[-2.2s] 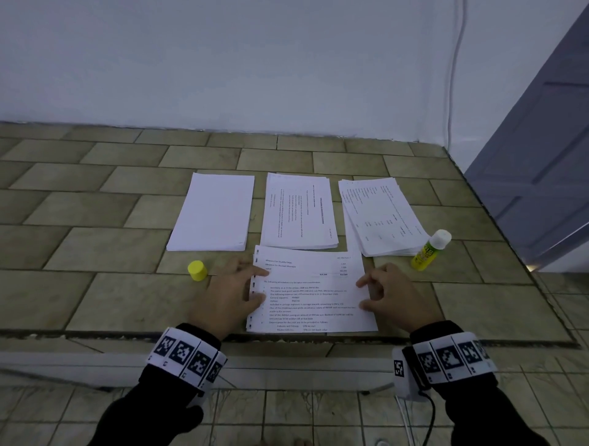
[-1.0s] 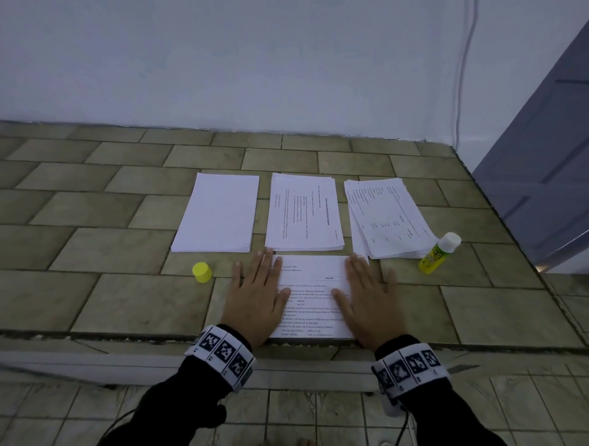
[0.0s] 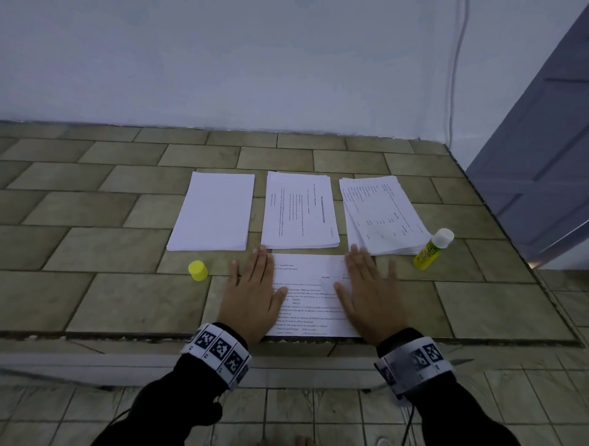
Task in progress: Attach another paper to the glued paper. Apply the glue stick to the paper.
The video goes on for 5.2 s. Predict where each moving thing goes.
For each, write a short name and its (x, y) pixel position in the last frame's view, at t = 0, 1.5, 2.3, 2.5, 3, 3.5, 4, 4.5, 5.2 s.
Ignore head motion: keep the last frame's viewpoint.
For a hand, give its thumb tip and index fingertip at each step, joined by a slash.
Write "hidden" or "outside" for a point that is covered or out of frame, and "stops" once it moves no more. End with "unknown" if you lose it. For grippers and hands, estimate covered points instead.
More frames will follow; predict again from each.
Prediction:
yellow glue stick: (433, 249) (433, 249) (433, 249) (433, 249) (433, 249) (433, 249) (416, 252) (413, 251) (396, 257)
printed sheet with paragraphs: (311, 295) (317, 301) (300, 209) stops
blank punched sheet: (214, 211) (214, 211) (214, 211) (214, 211) (214, 211) (214, 211) (214, 208) (228, 176) (314, 287)
left hand: (285, 286)/(270, 255) (292, 293)/(274, 252) (289, 289)/(279, 260) (289, 288)/(279, 259) (287, 287)/(280, 261) (242, 214)/(228, 202) (235, 236)/(220, 223) (231, 190)/(221, 180) (269, 314)/(292, 287)
right hand: (333, 279)/(344, 262) (362, 257)/(360, 260) (336, 224)/(335, 218) (331, 230)/(331, 224) (348, 213)/(347, 205) (419, 234)/(463, 225) (410, 252)/(426, 240) (406, 251)/(422, 238) (391, 252)/(398, 238)

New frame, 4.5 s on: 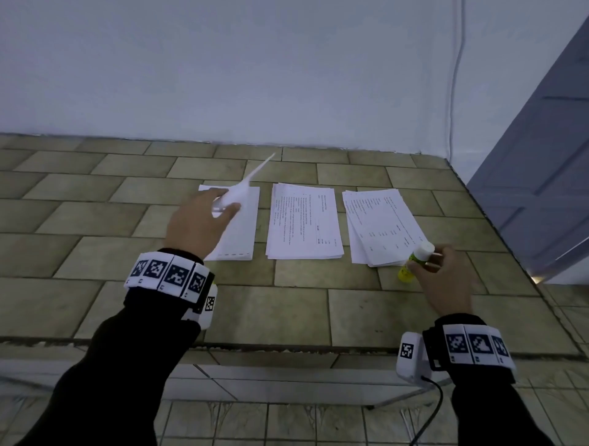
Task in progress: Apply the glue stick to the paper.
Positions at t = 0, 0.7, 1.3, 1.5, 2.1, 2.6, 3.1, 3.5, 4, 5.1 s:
yellow glue stick: (415, 262) (399, 268) (332, 271) (316, 265) (274, 247) (333, 250) (350, 249) (272, 278) (362, 272) (336, 311)
blank punched sheet: (239, 189) (319, 295) (307, 311) stops
left hand: (238, 202)/(228, 192) (272, 324)/(296, 297) (280, 308)/(265, 277) (279, 308)/(266, 271) (280, 307)/(267, 270) (279, 307)/(266, 270) (279, 309)/(266, 268) (285, 314)/(263, 267) (283, 313)/(265, 268) (263, 296)/(265, 269)
right hand: (409, 262)/(424, 249) (393, 263)/(400, 249) (327, 279)/(333, 263) (307, 271)/(312, 256) (272, 262)/(274, 248) (327, 260)/(333, 251) (343, 260)/(350, 253) (266, 288)/(273, 281) (358, 273)/(365, 279) (328, 321)/(331, 313)

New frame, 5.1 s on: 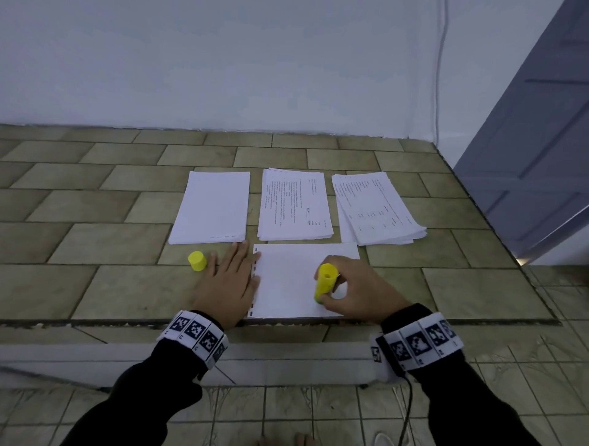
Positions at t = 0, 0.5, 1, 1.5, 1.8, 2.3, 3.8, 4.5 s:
yellow glue stick: (325, 282) (347, 272) (265, 278) (276, 233) (308, 266) (309, 250) (353, 227) (412, 231)
left hand: (255, 274)/(258, 250) (255, 274)/(257, 252) (256, 275)/(258, 251) (255, 273)/(258, 252) (263, 278)/(260, 250) (275, 287)/(259, 250) stops
right hand: (318, 293)/(320, 285) (340, 284)/(345, 281) (262, 293)/(261, 277) (275, 249)/(280, 241) (304, 283)/(308, 277) (304, 258)/(309, 257) (347, 241)/(351, 225) (405, 239)/(418, 229)

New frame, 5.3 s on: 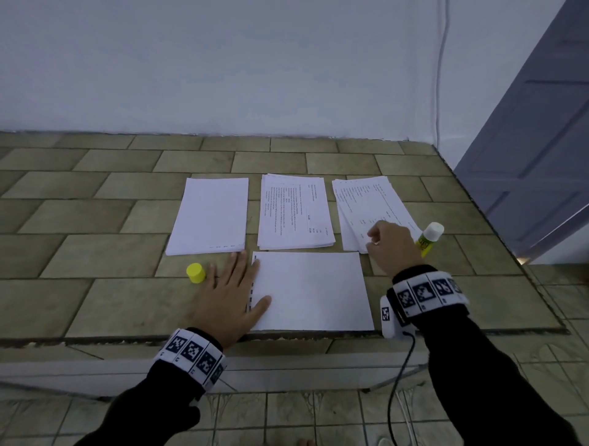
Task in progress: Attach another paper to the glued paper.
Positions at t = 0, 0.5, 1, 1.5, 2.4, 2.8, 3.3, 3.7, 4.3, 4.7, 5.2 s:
printed sheet with number columns: (375, 209) (365, 208) (364, 209) (339, 204) (316, 270) (313, 288) (315, 290) (314, 292) (314, 292) (314, 293) (304, 293)
left hand: (269, 293)/(255, 261) (266, 288)/(259, 263) (266, 289)/(261, 261) (251, 277)/(251, 247) (265, 272)/(270, 267) (264, 291)/(269, 287) (264, 297)/(268, 290) (265, 300)/(267, 293) (264, 303)/(267, 295) (271, 288)/(270, 271) (276, 280)/(270, 253)
right hand: (371, 242)/(371, 235) (364, 243)/(372, 235) (349, 244)/(370, 226) (345, 233)/(353, 221) (358, 285)/(356, 265) (358, 297)/(353, 278) (359, 303)/(355, 280) (359, 304)/(355, 281) (359, 304)/(354, 282) (357, 304)/(351, 281) (293, 286)/(298, 260)

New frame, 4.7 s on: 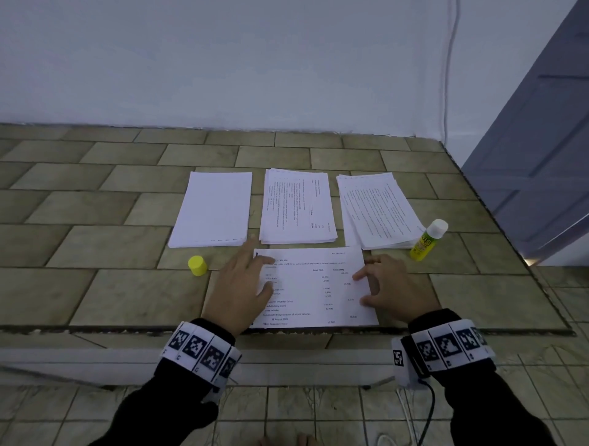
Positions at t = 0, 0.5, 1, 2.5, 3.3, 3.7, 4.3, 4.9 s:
printed sheet with number columns: (313, 287) (303, 287) (303, 287) (303, 287) (303, 287) (309, 288) (319, 263) (296, 205)
left hand: (272, 283)/(271, 265) (277, 274)/(271, 248) (275, 276)/(267, 254) (281, 275)/(267, 254) (281, 276)/(266, 254) (291, 290)/(267, 248) stops
right hand: (358, 301)/(352, 277) (294, 280)/(300, 255) (328, 282)/(335, 250) (298, 288)/(305, 258) (348, 262)/(349, 249) (345, 263)/(342, 247) (365, 228)/(360, 232) (329, 222)/(334, 211)

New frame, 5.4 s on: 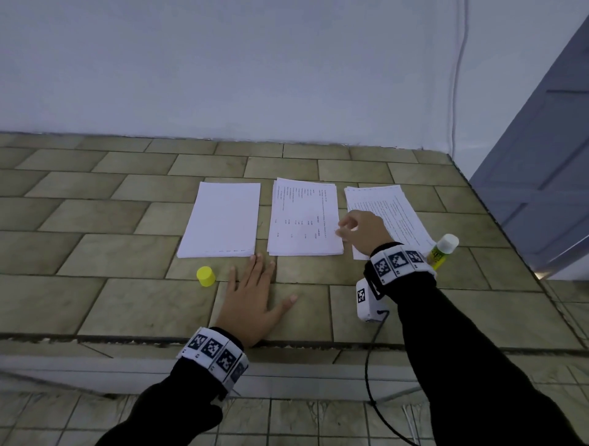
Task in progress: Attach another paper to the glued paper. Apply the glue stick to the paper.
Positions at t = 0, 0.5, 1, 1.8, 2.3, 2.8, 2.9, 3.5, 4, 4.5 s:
yellow glue stick: (441, 252) (441, 252) (434, 255) (414, 263) (387, 265) (315, 256) (308, 252) (270, 249) (365, 254) (294, 274)
blank punched sheet: (221, 219) (221, 219) (226, 213) (331, 263) (322, 299) (307, 314) stops
left hand: (294, 293)/(273, 257) (259, 224)/(245, 212) (243, 242)/(229, 230) (304, 296)/(311, 266) (282, 318)/(292, 282) (284, 303)/(268, 270) (282, 301)/(265, 275) (281, 303)/(262, 268) (280, 305)/(261, 264) (285, 310)/(265, 264)
right hand: (339, 227)/(342, 224) (415, 228)/(449, 202) (422, 259)/(434, 253) (402, 270)/(408, 251) (377, 266)/(383, 253) (309, 263)/(318, 244) (301, 263)/(310, 249) (270, 256)/(276, 243) (360, 253)/(368, 248) (285, 281)/(293, 277)

